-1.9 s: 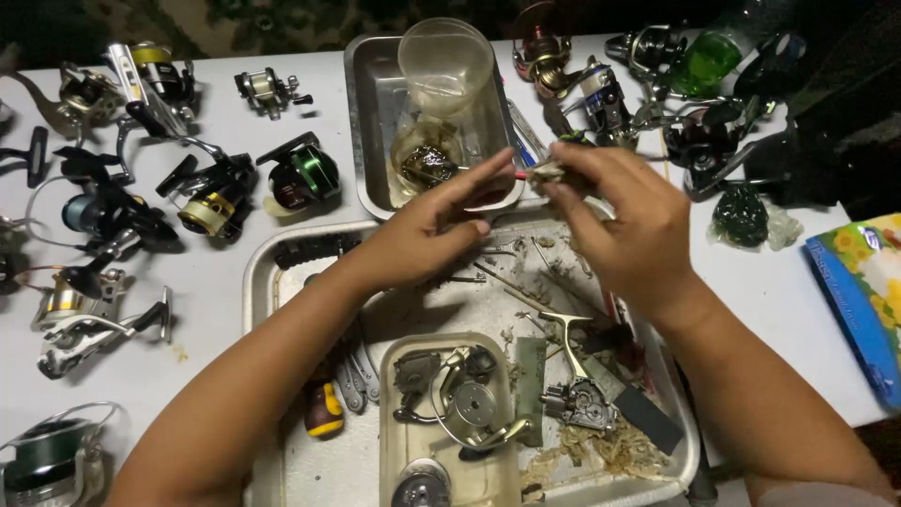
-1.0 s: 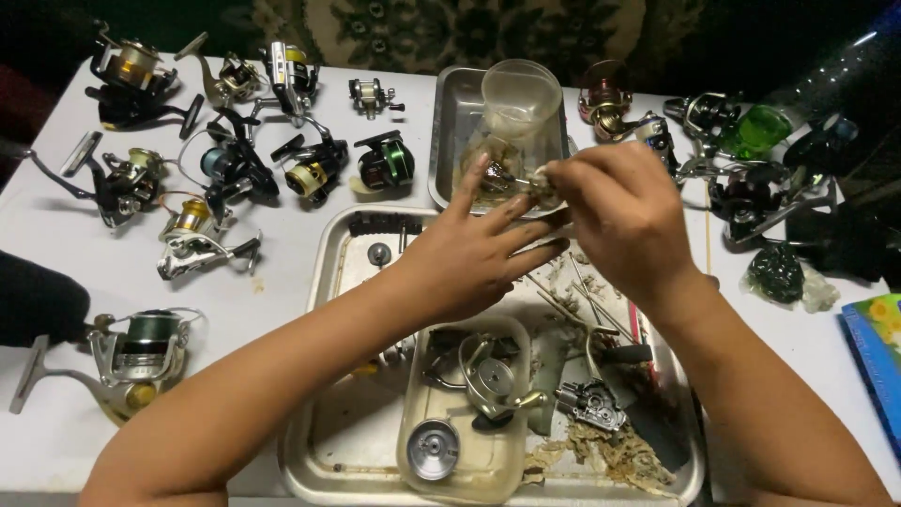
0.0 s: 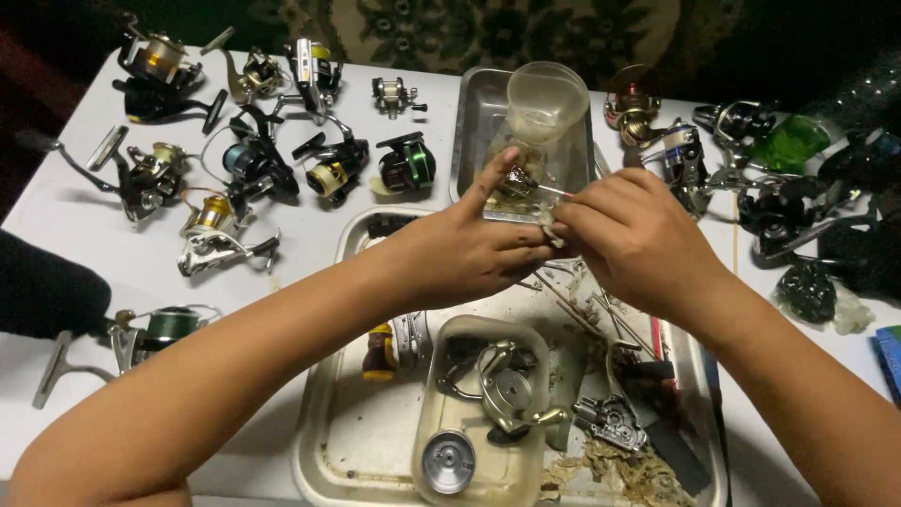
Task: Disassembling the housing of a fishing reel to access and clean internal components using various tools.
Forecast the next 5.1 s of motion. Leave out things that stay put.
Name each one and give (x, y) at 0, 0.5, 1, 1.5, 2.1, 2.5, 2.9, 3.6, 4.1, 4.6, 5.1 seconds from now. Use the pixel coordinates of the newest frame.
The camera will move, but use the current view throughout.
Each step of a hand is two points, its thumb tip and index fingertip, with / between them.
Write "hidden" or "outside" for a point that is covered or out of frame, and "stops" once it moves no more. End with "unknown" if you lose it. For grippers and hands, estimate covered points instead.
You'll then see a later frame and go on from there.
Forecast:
crumpled tissue wad: (555, 234) (565, 211) (533, 180) (525, 171) (554, 166) (522, 179) (539, 156) (541, 221) (551, 203) (563, 183) (497, 207)
left hand: (501, 254)/(554, 256) (513, 351)/(546, 321) (465, 297)/(470, 114) (447, 233)/(449, 103) (388, 142)/(438, 98) (431, 164)/(510, 141) (410, 168)/(533, 165) (422, 170)/(479, 128) (493, 282)/(557, 253) (492, 267)/(547, 265) (515, 295)/(503, 288)
right hand: (561, 227)/(559, 215) (572, 216)/(580, 207) (543, 176)/(536, 162) (542, 179)/(530, 159) (569, 171)/(562, 153) (520, 188)/(529, 168) (557, 151)/(549, 143) (537, 217)/(540, 200) (539, 218)/(541, 201) (581, 180)/(570, 168) (523, 197)/(506, 189)

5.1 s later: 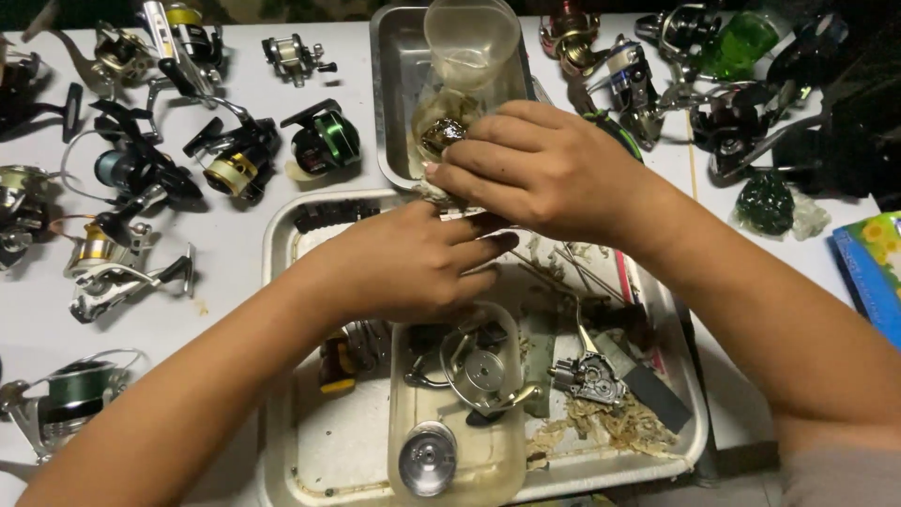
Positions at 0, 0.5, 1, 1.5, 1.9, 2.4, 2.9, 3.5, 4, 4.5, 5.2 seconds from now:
crumpled tissue wad: (434, 189) (461, 149) (523, 213) (562, 254) stops
open reel body with gold foot: (588, 369) (588, 369) (588, 369) (588, 369) (593, 361) (602, 362) (522, 194) (481, 240) stops
left hand: (475, 279)/(460, 274) (262, 151)/(346, 9) (307, 125)/(344, 44) (476, 218)/(485, 200) (486, 247)/(496, 232) (513, 246)/(525, 227) (489, 206)/(491, 177) (447, 232)/(467, 225) (444, 223)/(465, 214) stops
right hand: (460, 174)/(438, 167) (474, 155)/(464, 140) (538, 169)/(523, 162) (593, 288)/(586, 277) (570, 295)/(584, 288) (597, 283)/(579, 268) (584, 134)/(571, 120) (545, 187)/(536, 168) (552, 185)/(538, 168) (578, 162)/(589, 113) (539, 177)/(528, 161)

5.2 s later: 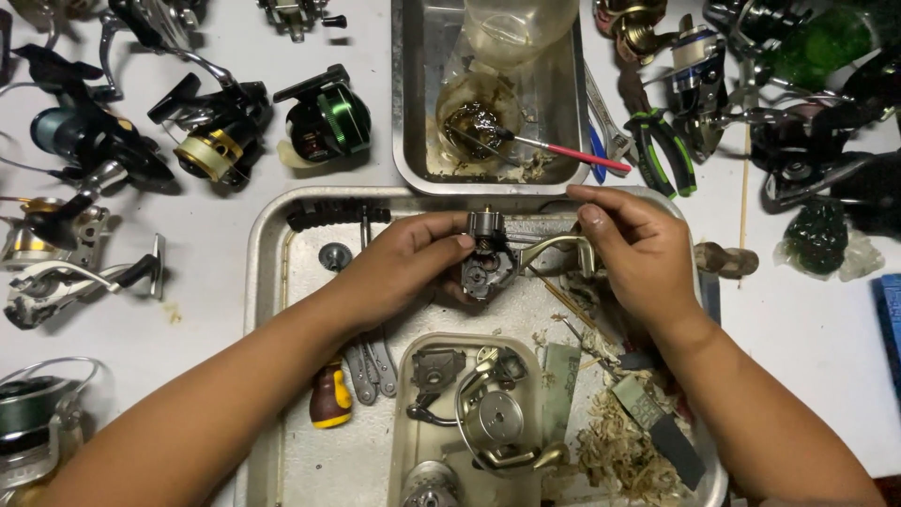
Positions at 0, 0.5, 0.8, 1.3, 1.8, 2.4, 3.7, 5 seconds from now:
open reel body with gold foot: (500, 256) (503, 244) (498, 239) (484, 258) (477, 270) (469, 273) (451, 242) (449, 253)
left hand: (463, 243)/(488, 221) (466, 246)/(495, 209) (491, 274)/(499, 199) (479, 264)/(497, 206) (486, 287)/(499, 228) (488, 296)/(496, 244) (480, 269)/(472, 196) (477, 283)/(477, 222)
right hand: (585, 201)/(574, 179) (595, 212)/(590, 184) (595, 238)/(603, 211) (543, 267)/(550, 241) (504, 261)/(512, 251) (501, 264)/(511, 251) (475, 188)/(518, 223) (481, 219)/(491, 223)

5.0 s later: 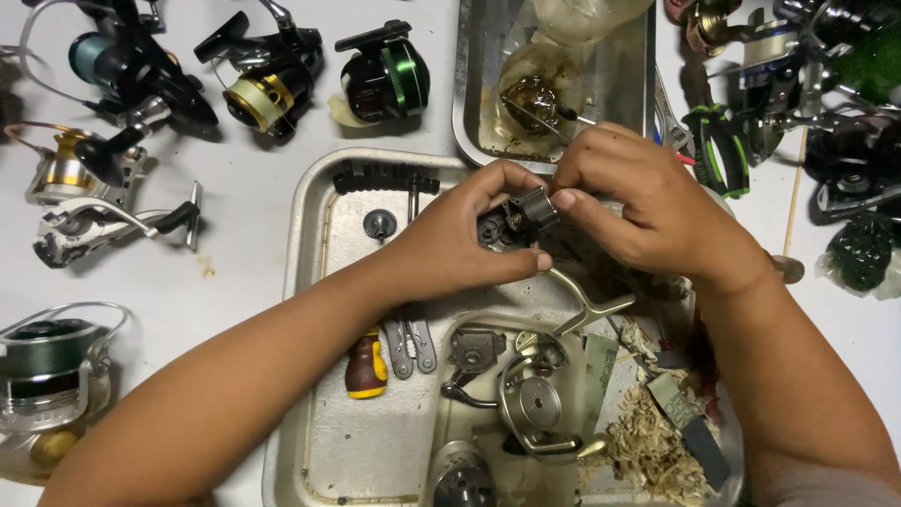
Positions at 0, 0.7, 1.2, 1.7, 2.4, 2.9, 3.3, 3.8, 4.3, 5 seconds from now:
crumpled tissue wad: hidden hidden hidden hidden hidden (636, 287) (651, 337) (703, 381) stops
open reel body with gold foot: (521, 228) (518, 213) (461, 150) (433, 176) (437, 140) (442, 121) (474, 125) (506, 157) (519, 197) (477, 186)
left hand: (547, 262)/(545, 199) (543, 241)/(537, 179) (453, 127)/(446, 98) (438, 147)/(447, 157) (414, 108)/(419, 96) (420, 87)/(420, 56) (478, 127)/(467, 82) (503, 177)/(513, 141) (533, 241)/(564, 137) (523, 197)/(515, 82)
right hand: (559, 194)/(563, 201) (587, 166)/(581, 169) (644, 230)/(632, 166) (561, 345)/(540, 327) (606, 290)/(593, 278) (634, 297)/(619, 267) (671, 418)/(646, 375) (616, 215)/(613, 149) (616, 156)/(593, 143) (659, 153)/(691, 164)

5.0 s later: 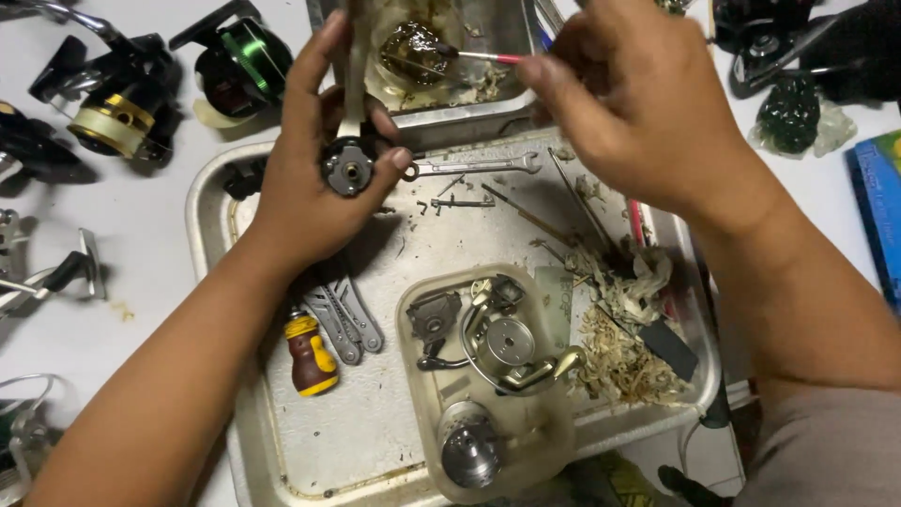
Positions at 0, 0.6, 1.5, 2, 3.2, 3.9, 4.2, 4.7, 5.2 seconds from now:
open reel body with gold foot: (348, 152) (335, 147) (331, 147) (329, 151) (649, 284) (641, 290) (641, 291) (641, 292) (648, 284)
long thin screwdriver with red and clear handle: (588, 211) (581, 206) (616, 196) (825, 162) (680, 317) (694, 315) (698, 313) (706, 313) (745, 312)
left hand: (405, 151)/(341, 29) (385, 131)/(306, 12) (383, 134)/(297, 12) (383, 136)/(306, 17) (620, 319)/(648, 294) (618, 324)/(643, 277) (620, 324)/(641, 279) (620, 327)/(646, 277) (632, 320)/(649, 283)
right hand: (518, 65)/(554, 67) (608, 251)/(607, 240) (627, 226)/(616, 182) (811, 174)/(838, 150) (715, 353)/(688, 326) (710, 331)/(712, 325) (720, 326)/(718, 324) (706, 321)/(719, 325) (761, 308)/(770, 331)

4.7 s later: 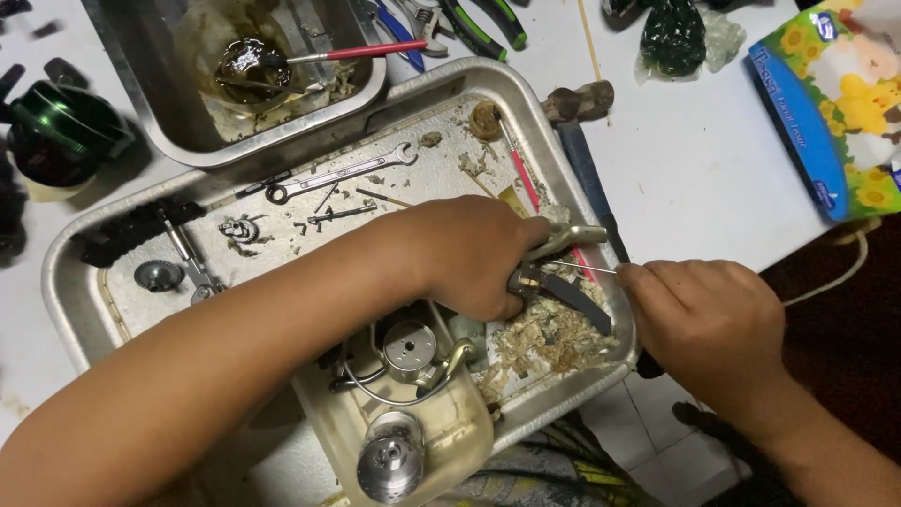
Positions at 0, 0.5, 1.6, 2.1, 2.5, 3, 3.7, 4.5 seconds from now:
open reel body with gold foot: (538, 265) (535, 257) (182, 241) (140, 234) (143, 239) (186, 241) (219, 240) (255, 265)
long thin screwdriver with red and clear handle: (608, 270) (642, 262) (435, 209) (371, 168) (354, 248) (336, 265) (345, 264) (362, 273)
left hand: (517, 307)/(546, 246) (519, 300)/(543, 254) (260, 266)/(203, 159) (219, 242)/(128, 172) (220, 229)/(125, 192) (229, 223)/(170, 211) (221, 269)/(175, 261) (232, 277)/(222, 269)
right hand: (612, 278)/(627, 279) (659, 254)/(673, 275) (489, 234)/(448, 207) (420, 220)/(381, 167) (418, 284)/(360, 236) (409, 288)/(347, 256) (413, 288)/(361, 260) (436, 295)/(369, 272)

